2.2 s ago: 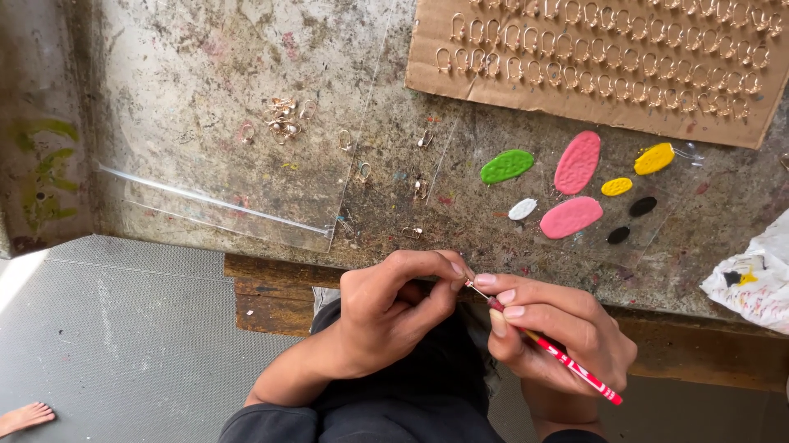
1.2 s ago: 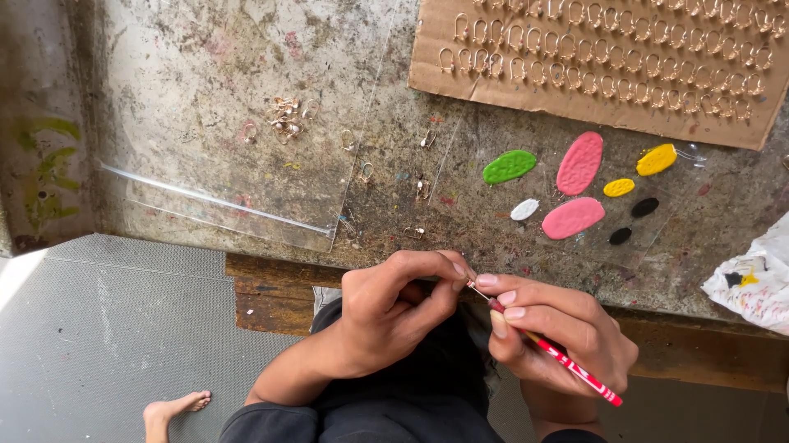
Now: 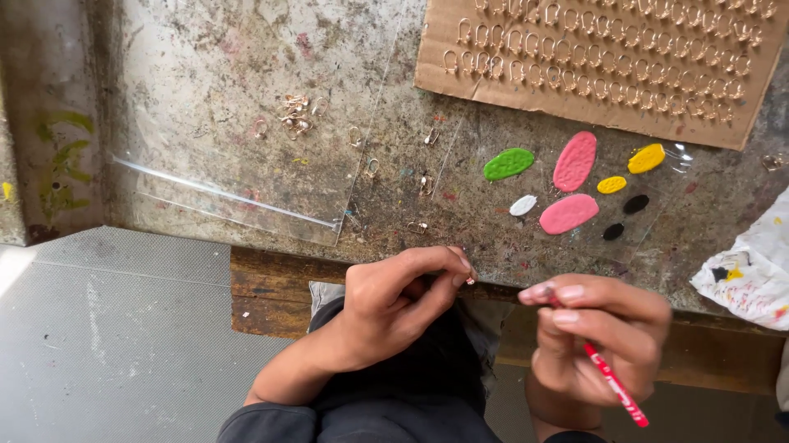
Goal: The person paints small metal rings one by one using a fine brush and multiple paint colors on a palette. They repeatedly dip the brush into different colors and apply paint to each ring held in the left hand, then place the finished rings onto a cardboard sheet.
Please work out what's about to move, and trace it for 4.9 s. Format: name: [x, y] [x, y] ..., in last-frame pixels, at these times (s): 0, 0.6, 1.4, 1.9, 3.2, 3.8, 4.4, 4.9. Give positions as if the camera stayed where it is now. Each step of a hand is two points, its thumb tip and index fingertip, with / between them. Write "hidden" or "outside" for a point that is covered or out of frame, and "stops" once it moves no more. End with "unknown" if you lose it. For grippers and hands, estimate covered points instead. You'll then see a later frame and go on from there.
red fine-tipped brush: [595, 358] [755, 249] [724, 229] [730, 285] [563, 323] [572, 326] [665, 377] [651, 364]
left hand: [454, 276]/[461, 270] [457, 272]/[461, 273] [459, 269]/[462, 269] [460, 268]/[464, 266] [457, 273]/[461, 267] [458, 274]/[463, 269] [555, 64]/[534, 79] outside
right hand: [554, 312]/[566, 316] [700, 200]/[712, 210] [665, 188]/[678, 194] [648, 262]/[659, 257] [503, 288]/[517, 294] [517, 297]/[532, 297] [639, 331]/[653, 333] [624, 316]/[639, 326]

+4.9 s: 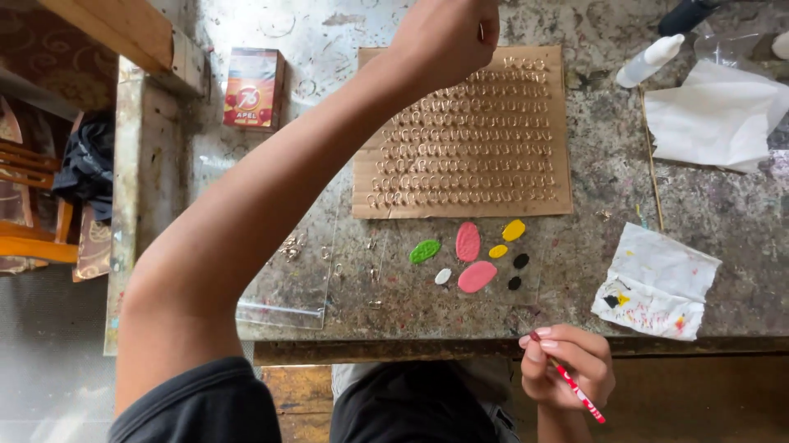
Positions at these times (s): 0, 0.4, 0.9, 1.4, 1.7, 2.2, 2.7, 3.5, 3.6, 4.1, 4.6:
red fine-tipped brush: [567, 377] [568, 377] [568, 377] [568, 377] [572, 377] [575, 373] [648, 372] [566, 384] [549, 349] [513, 294] [512, 287]
small gold metal ring: [376, 303] [376, 303] [376, 303] [376, 303] [376, 303] hidden hidden [415, 350] [412, 348] [423, 354] [418, 347]
left hand: [467, 40]/[480, 52] [472, 45]/[493, 55] [476, 39]/[487, 52] [478, 24]/[474, 38] [421, 105]/[413, 107] [362, 309]/[364, 297] [352, 306]/[366, 308] [395, 347]/[399, 346] [398, 349]/[396, 345] [412, 356]/[408, 344] [402, 340]/[401, 339]
right hand: [538, 341]/[552, 348] [537, 346]/[550, 348] [537, 346]/[551, 350] [539, 344]/[552, 349] [548, 344]/[561, 347] [554, 348]/[567, 347] [630, 339]/[636, 337] [544, 353]/[556, 340] [523, 327]/[523, 312] [490, 273]/[501, 281] [487, 266]/[498, 274]

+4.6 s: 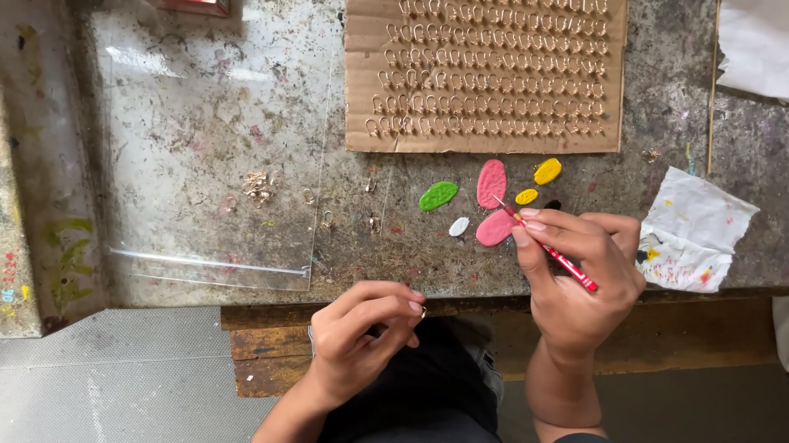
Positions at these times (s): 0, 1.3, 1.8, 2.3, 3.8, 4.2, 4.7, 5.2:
red fine-tipped brush: [550, 249] [496, 330] stops
left hand: [412, 311]/[412, 311] [410, 304]/[407, 299] stops
right hand: [519, 221]/[534, 232] [444, 309]/[458, 315] [442, 307]/[452, 311] stops

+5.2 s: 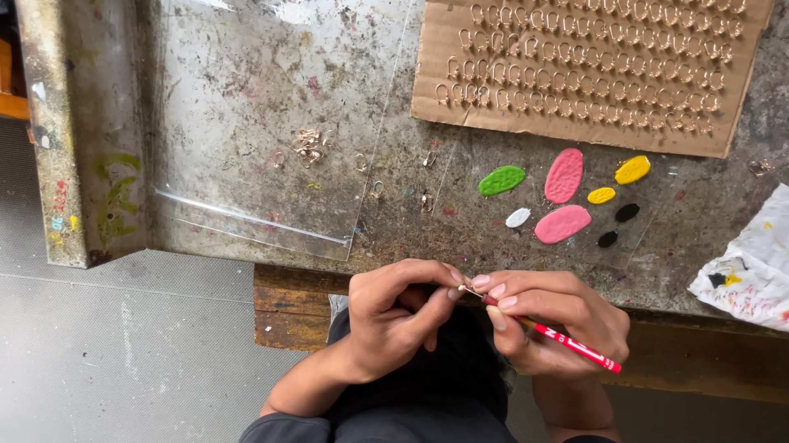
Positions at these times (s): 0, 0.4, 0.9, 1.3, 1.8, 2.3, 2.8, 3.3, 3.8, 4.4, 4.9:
red fine-tipped brush: [547, 332] [546, 335] [548, 334] [548, 335] [548, 335] [549, 333] [551, 347] [520, 333] [520, 354] [727, 342] [749, 378]
small gold metal ring: [462, 288] [461, 288] [461, 289] [461, 290] [461, 290] [462, 290] [460, 291] [463, 306] [464, 328] [471, 315] [466, 303]
left hand: [454, 289]/[453, 283] [454, 289]/[452, 283] [453, 290]/[452, 284] [454, 290]/[455, 285] [454, 289]/[454, 284] [454, 289]/[454, 285] [451, 291]/[451, 286] [454, 307]/[455, 304] [455, 322]/[453, 304] [458, 309]/[457, 315] [454, 296]/[452, 293]
right hand: [493, 299]/[504, 304] [492, 301]/[502, 308] [493, 302]/[503, 307] [494, 303]/[503, 309] [493, 302]/[505, 307] [496, 300]/[507, 307] [499, 321]/[510, 319] [478, 304]/[480, 293] [484, 309]/[467, 314] [714, 344]/[737, 354] [746, 335]/[737, 328]

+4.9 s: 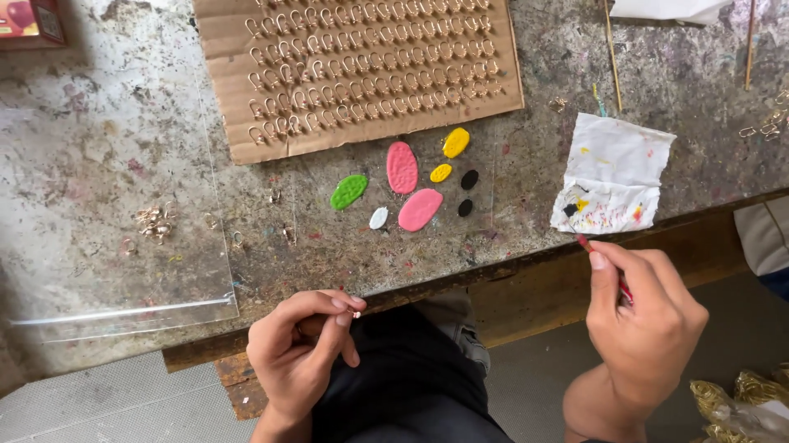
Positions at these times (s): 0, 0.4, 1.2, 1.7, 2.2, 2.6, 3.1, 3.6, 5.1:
red fine-tipped brush: [619, 283] [612, 288] [520, 225] [474, 307] [417, 319] [415, 319] [414, 320] [413, 320] [523, 226]
small gold metal ring: [356, 314] [351, 317] [348, 310] [341, 304] [341, 307] [341, 308] [340, 307] [340, 307] [348, 303]
left hand: [345, 311]/[338, 310] [338, 314]/[338, 314] [336, 304]/[339, 306] [328, 299]/[332, 298] [327, 301]/[333, 303] [327, 302]/[333, 302] [329, 302]/[334, 300] [327, 303]/[333, 301] [335, 295]/[339, 304]
right hand: [605, 248]/[597, 244] [619, 266]/[608, 261] [476, 212]/[483, 212] [426, 307]/[431, 294] [363, 310]/[374, 312] [363, 309]/[373, 312] [364, 311]/[372, 312] [362, 311]/[372, 312] [475, 209]/[480, 212]

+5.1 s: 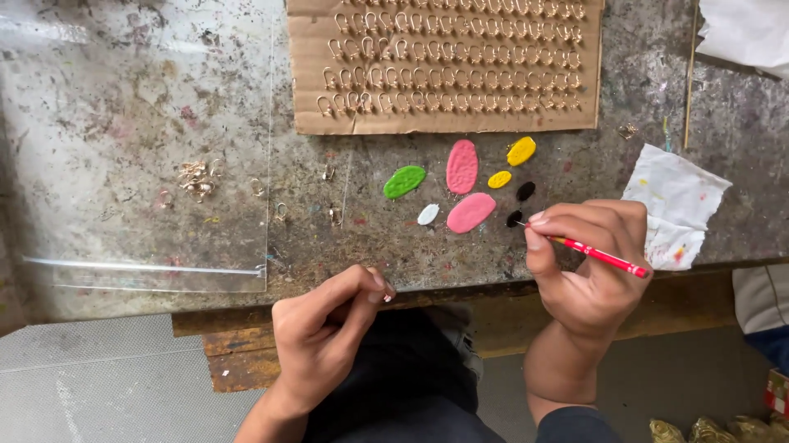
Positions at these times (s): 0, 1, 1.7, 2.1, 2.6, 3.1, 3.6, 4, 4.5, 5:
red fine-tipped brush: [586, 250] [463, 333] [462, 334] [461, 333] [461, 334] [463, 334] [462, 333] [463, 336] [607, 328] [627, 319]
right hand: [537, 224]/[540, 228] [408, 312]/[416, 315] [407, 311]/[417, 314] [406, 312]/[417, 316] [407, 314]/[418, 316] [410, 317]/[422, 317] [409, 316]/[419, 317] [410, 318]/[424, 319] [579, 285]/[599, 299] [623, 277]/[621, 300]

